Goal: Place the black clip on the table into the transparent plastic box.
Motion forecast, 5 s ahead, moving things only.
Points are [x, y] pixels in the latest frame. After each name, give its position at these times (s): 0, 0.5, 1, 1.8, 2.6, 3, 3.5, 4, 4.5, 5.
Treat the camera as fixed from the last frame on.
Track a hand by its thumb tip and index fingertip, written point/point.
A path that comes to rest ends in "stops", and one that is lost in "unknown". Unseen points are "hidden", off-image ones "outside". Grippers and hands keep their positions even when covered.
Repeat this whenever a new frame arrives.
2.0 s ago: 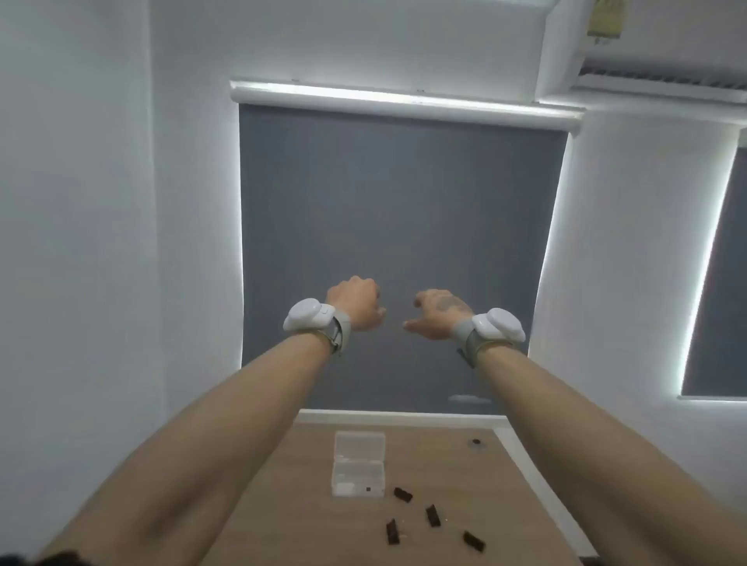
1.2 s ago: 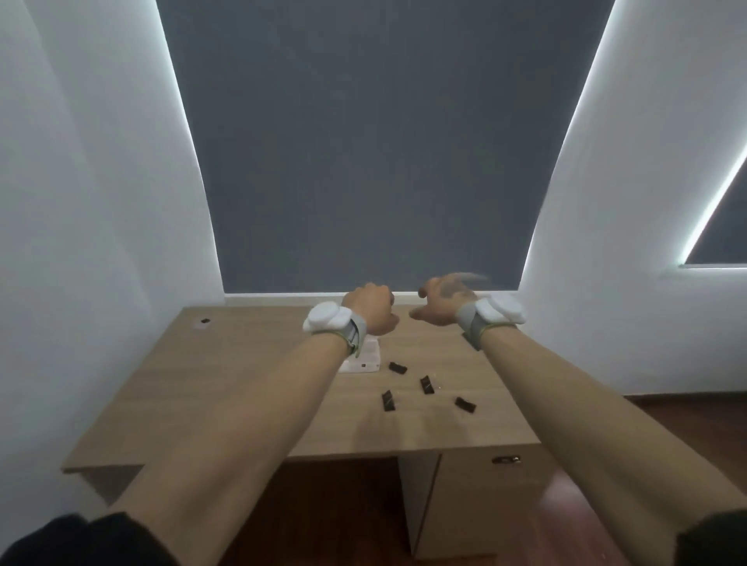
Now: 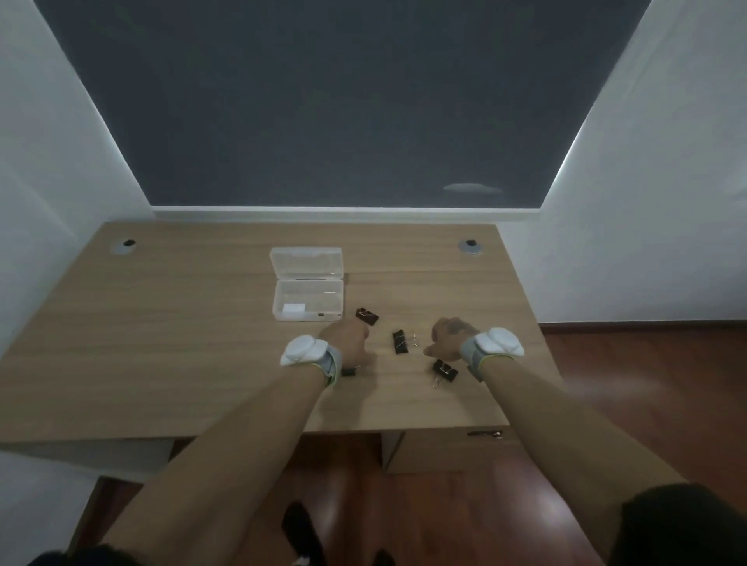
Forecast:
black binder clip: [349, 370] [349, 370] [354, 365] [358, 333] [291, 294] [285, 301] [283, 306] [282, 309] [281, 299] [282, 301]
black binder clip: [445, 370] [445, 370] [430, 355] [429, 324] [354, 288] [308, 298] [298, 304] stops
left hand: [370, 354]/[362, 339] [343, 373]/[345, 353] [350, 366]/[349, 352] [356, 335]/[362, 324] [291, 297]/[295, 293] [281, 307]/[278, 304] [284, 317]/[289, 297] [280, 315]/[286, 300] [290, 308]/[283, 292] [348, 300]/[345, 295]
right hand: [427, 350]/[440, 339] [433, 371]/[446, 357] [426, 356]/[431, 351] [434, 312]/[438, 310] [364, 280]/[361, 273] [319, 287]/[316, 282] [307, 294]/[307, 290] [300, 296]/[305, 296] [305, 288]/[311, 289] [370, 287]/[368, 288]

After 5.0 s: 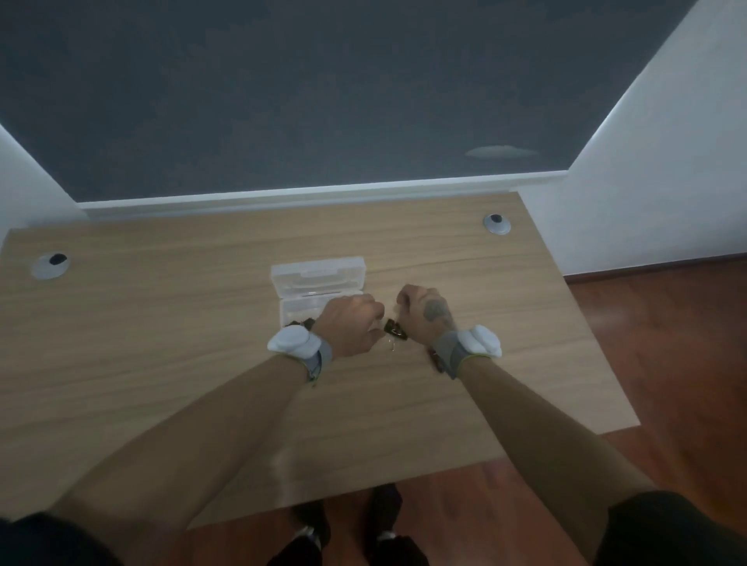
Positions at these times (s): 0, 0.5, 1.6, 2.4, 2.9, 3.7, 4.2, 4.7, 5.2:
black binder clip: [396, 329] hidden [409, 359] [342, 315] [323, 319] [320, 326] stops
black binder clip: [437, 361] [437, 361] [445, 355] [392, 315] [354, 303] [334, 308] [333, 319] stops
left hand: [384, 326]/[376, 316] [405, 334]/[409, 327] [405, 356]/[413, 347] [347, 328]/[344, 312] [326, 332]/[326, 312] [315, 328]/[324, 322] [306, 322]/[316, 309] [283, 314]/[283, 317] [274, 326]/[273, 324]
right hand: [408, 305]/[401, 302] [451, 349]/[452, 340] [453, 348]/[450, 342] [407, 305]/[405, 314] [366, 298]/[365, 304] [348, 291]/[353, 297] [341, 303]/[354, 302] [346, 310]/[354, 316] [349, 321]/[342, 322]

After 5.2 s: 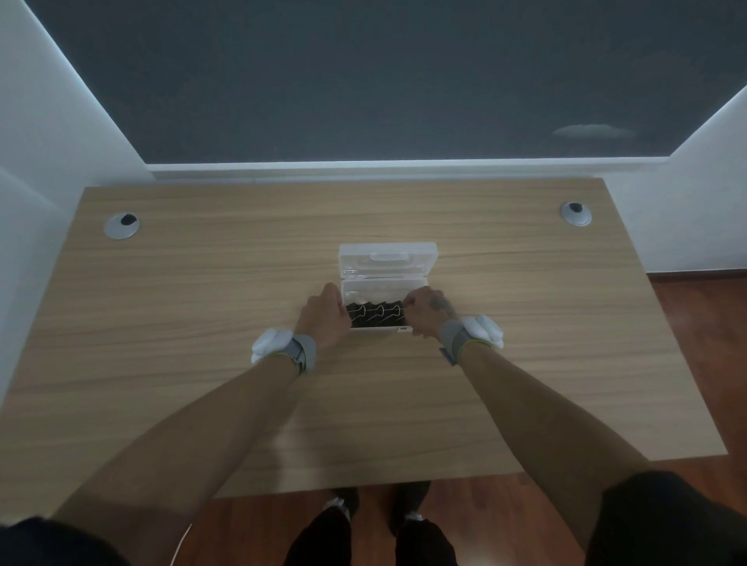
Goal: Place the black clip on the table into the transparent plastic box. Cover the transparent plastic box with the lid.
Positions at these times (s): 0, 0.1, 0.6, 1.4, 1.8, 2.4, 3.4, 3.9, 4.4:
transparent plastic box with hinged lid: [385, 288] [385, 288] [390, 282] [392, 282] [393, 292] [391, 296] [383, 270] stops
left hand: [339, 307]/[337, 305] [339, 307]/[338, 305] [344, 299]/[342, 300] [333, 229]/[339, 257] [352, 253]/[353, 268] [355, 299]/[352, 295] [348, 270]/[348, 283] stops
right hand: [417, 310]/[406, 310] [416, 309]/[406, 310] [420, 300]/[416, 296] [439, 234]/[434, 235] [428, 256]/[426, 258] [424, 298]/[431, 288] [416, 274]/[420, 277] [414, 276]/[419, 273] [415, 275]/[425, 268]

